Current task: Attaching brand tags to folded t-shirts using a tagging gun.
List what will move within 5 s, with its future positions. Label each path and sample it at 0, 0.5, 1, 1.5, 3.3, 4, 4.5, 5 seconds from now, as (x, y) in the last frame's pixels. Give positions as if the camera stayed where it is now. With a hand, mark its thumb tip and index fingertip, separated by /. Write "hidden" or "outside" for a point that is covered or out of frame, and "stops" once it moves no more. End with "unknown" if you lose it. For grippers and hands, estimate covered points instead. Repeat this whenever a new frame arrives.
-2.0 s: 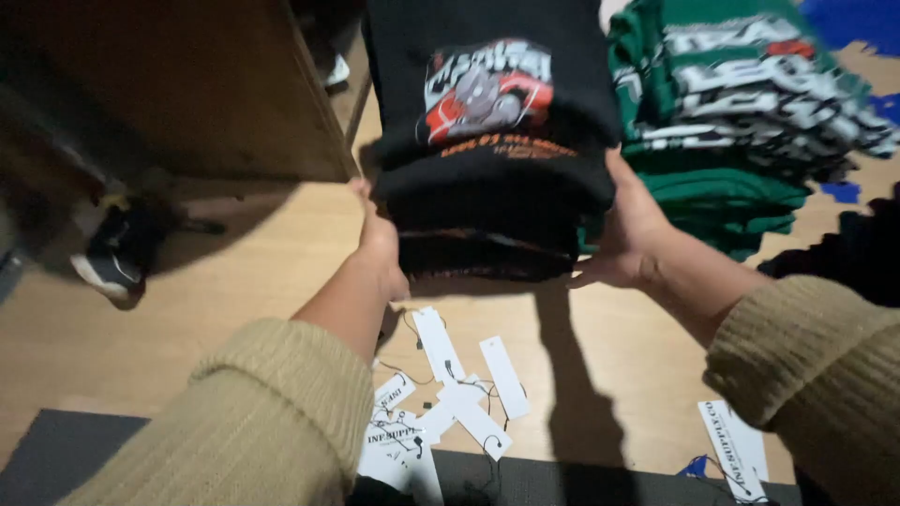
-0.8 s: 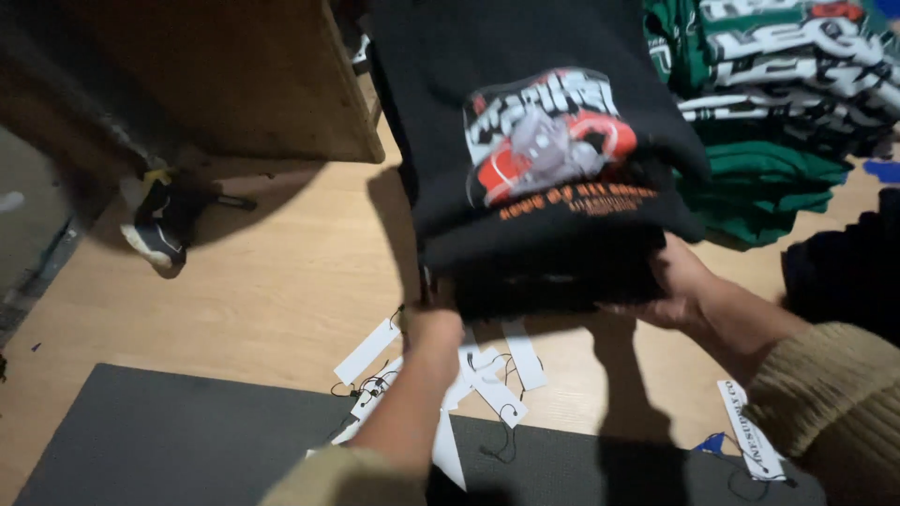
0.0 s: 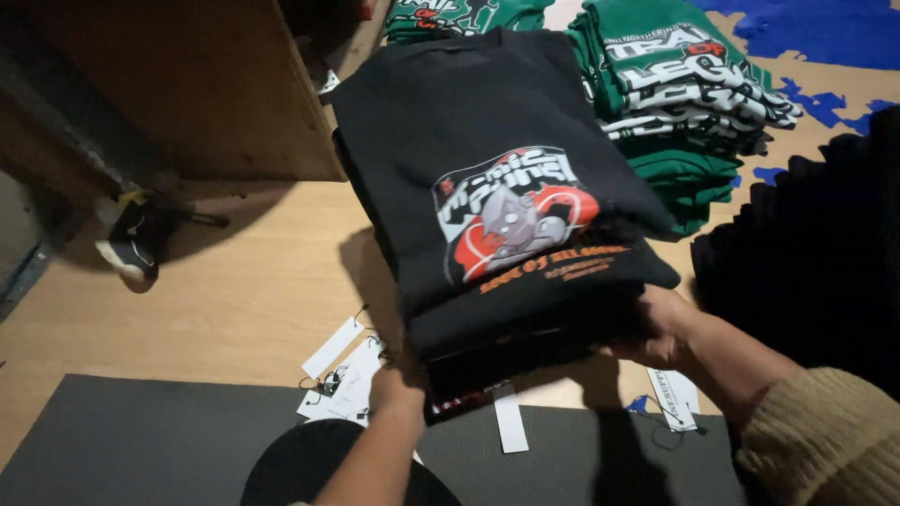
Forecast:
stack of folded black printed t-shirts: (499, 211) (512, 252) (602, 308) (639, 342) (677, 330) (689, 358) stops
left hand: (410, 361)/(422, 373) (383, 376)/(388, 385) (434, 430)/(438, 418) (488, 434)/(479, 434) (706, 131)/(633, 142) (651, 151)/(645, 163) (657, 187)/(644, 169) (667, 171)/(662, 165)
right hand: (612, 286)/(597, 296) (619, 350)/(596, 358) (722, 495)/(697, 492) outside unknown

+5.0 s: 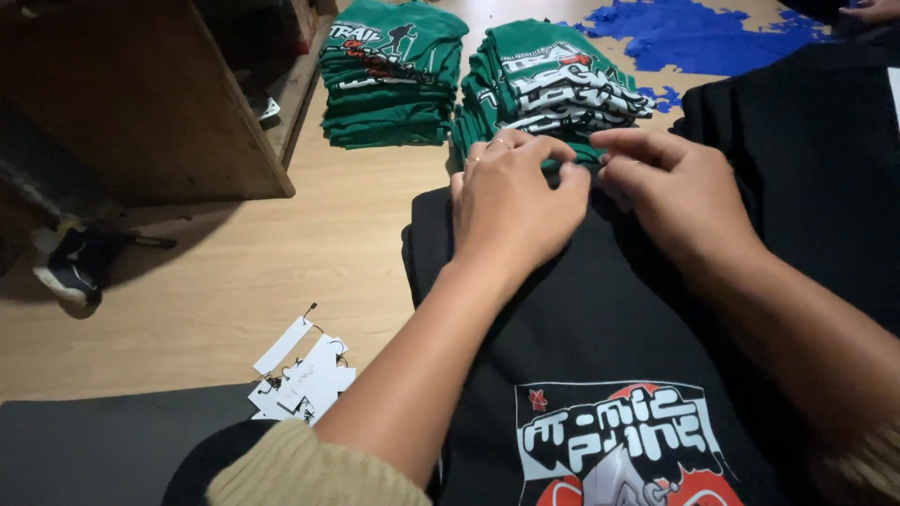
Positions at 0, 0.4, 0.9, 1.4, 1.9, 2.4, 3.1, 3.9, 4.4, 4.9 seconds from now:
left hand: (568, 174)/(566, 168) (566, 179)/(565, 171) (584, 187)/(570, 172) (556, 166)/(550, 153) (555, 151)/(575, 131) (565, 155)/(565, 149) (568, 183)/(561, 176) (550, 200)/(539, 197) (546, 201)/(540, 207) (548, 198)/(534, 202)
right hand: (611, 183)/(598, 147) (587, 189)/(587, 179) (624, 158)/(611, 164) (575, 191)/(579, 154) (583, 189)/(585, 171) (671, 129)/(644, 146) (606, 154)/(598, 163) (570, 131)/(560, 144) (571, 145)/(563, 156) (595, 142)/(589, 145)

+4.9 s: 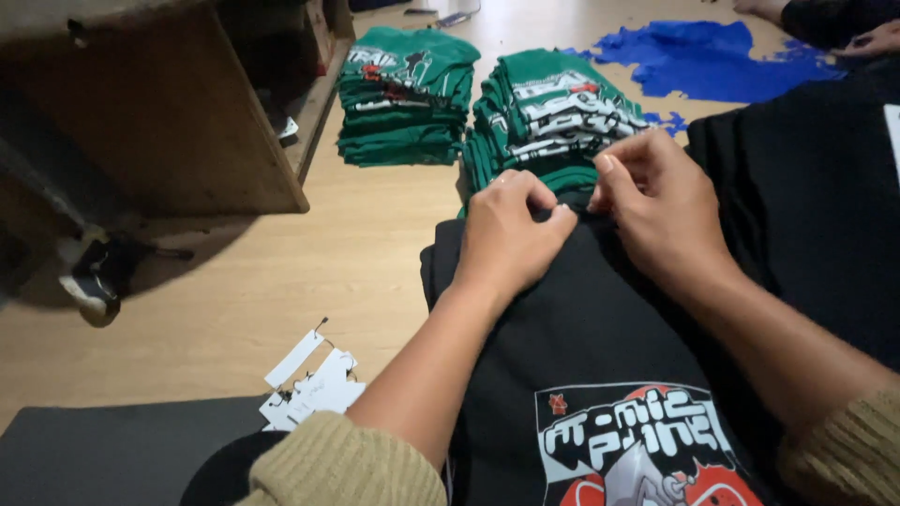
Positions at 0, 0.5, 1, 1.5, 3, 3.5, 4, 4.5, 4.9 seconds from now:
pile of white brand tags with strings: (316, 385) (316, 385) (316, 385) (316, 385) (363, 336) (343, 324) stops
left hand: (559, 212)/(545, 216) (570, 212)/(554, 160) (606, 214)/(592, 187) (366, 310)/(358, 297) (342, 337)/(316, 321) (396, 418)/(403, 405) (403, 421)/(404, 415) (406, 409)/(414, 402) (401, 386)/(405, 382)
right hand: (604, 161)/(598, 164) (615, 204)/(601, 198) (622, 209)/(597, 198) (610, 223)/(592, 201) (594, 223)/(590, 206) (529, 175)/(537, 165) (490, 181)/(507, 214) (520, 167)/(534, 212) (530, 162)/(535, 201)

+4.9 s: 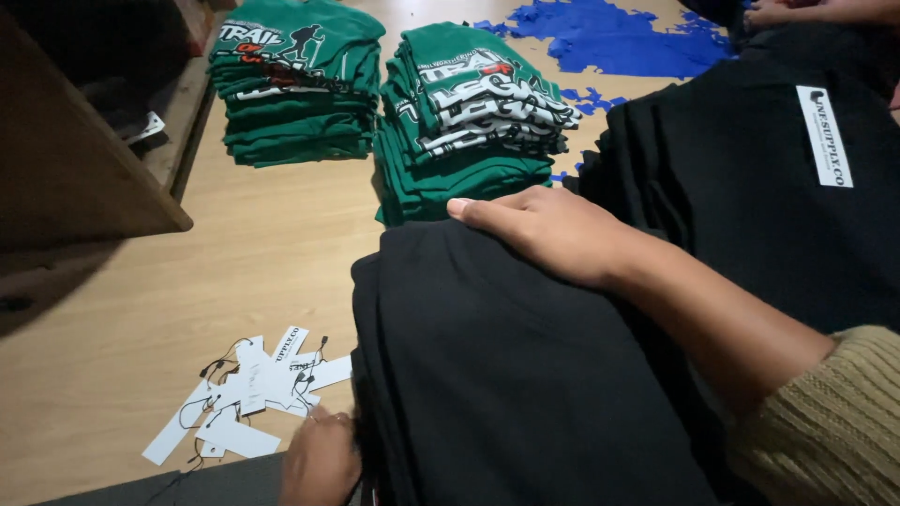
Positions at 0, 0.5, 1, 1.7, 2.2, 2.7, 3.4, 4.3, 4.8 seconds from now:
left hand: (343, 448)/(347, 440) (342, 475)/(347, 486) (341, 460)/(354, 445) (308, 475)/(306, 436) (256, 425)/(277, 406) (189, 443)/(213, 425) (250, 475)/(238, 486) (236, 452)/(195, 467) (165, 463)/(154, 496)
right hand: (464, 208)/(474, 243) (451, 211)/(475, 254) (440, 221)/(465, 249) (443, 221)/(467, 253) (437, 229)/(469, 255) (432, 234)/(465, 259) (427, 357)/(444, 282) (398, 424)/(400, 334) (401, 421)/(402, 340)

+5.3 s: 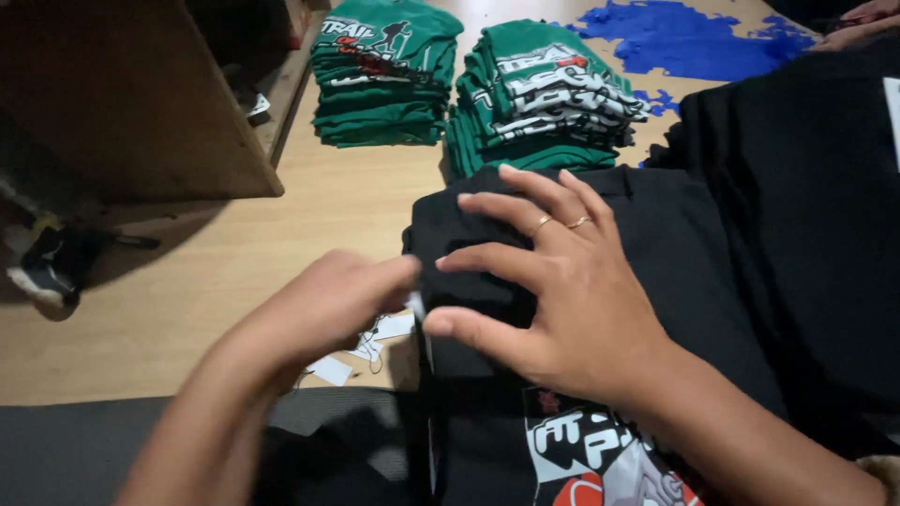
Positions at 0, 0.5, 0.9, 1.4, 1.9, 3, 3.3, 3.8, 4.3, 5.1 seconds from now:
single white brand tag: (416, 306) (495, 280) (523, 258) (522, 276) (589, 248) (583, 277) (580, 275) (606, 154) (628, 197) (614, 220)
left hand: (399, 272)/(394, 318) (458, 245)/(434, 303) (421, 202)/(447, 173) (548, 128)/(552, 44) (506, 194)/(484, 223) (428, 126)/(443, 156) (407, 145)/(406, 158) (570, 97)/(556, 111) (601, 152)/(602, 129) (578, 168)/(568, 136)
right hand: (439, 331)/(454, 276) (510, 254)/(498, 229) (551, 219)/(529, 207) (551, 224)/(521, 233) (620, 192)/(591, 186) (593, 221)/(575, 229) (595, 221)/(568, 223) (620, 118)/(607, 86) (639, 158)/(640, 118) (615, 178)/(601, 151)

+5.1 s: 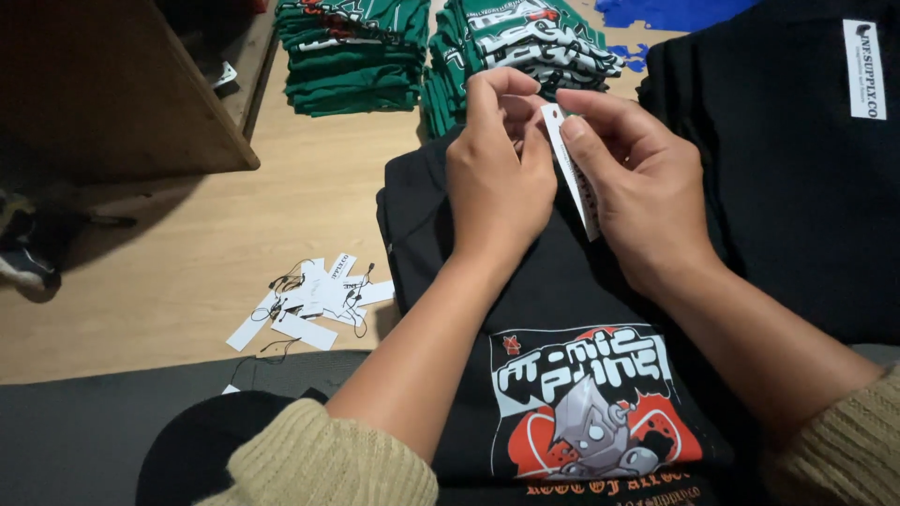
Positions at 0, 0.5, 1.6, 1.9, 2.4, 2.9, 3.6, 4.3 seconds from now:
single white brand tag: (571, 171) (572, 172) (552, 171) (563, 174) (566, 219) (487, 214) (398, 286) (398, 286)
left hand: (538, 122)/(526, 88) (543, 115)/(524, 98) (561, 124)/(555, 103) (561, 124)/(557, 106) (568, 129)/(568, 121) (468, 152)/(477, 138) (398, 164)/(393, 162) (565, 145)/(567, 133)
right hand: (573, 129)/(562, 103) (573, 132)/(558, 110) (578, 130)/(587, 109) (583, 125)/(580, 119) (582, 130)/(582, 126) (591, 128)/(595, 128) (591, 127)/(590, 127) (589, 124)/(580, 137)

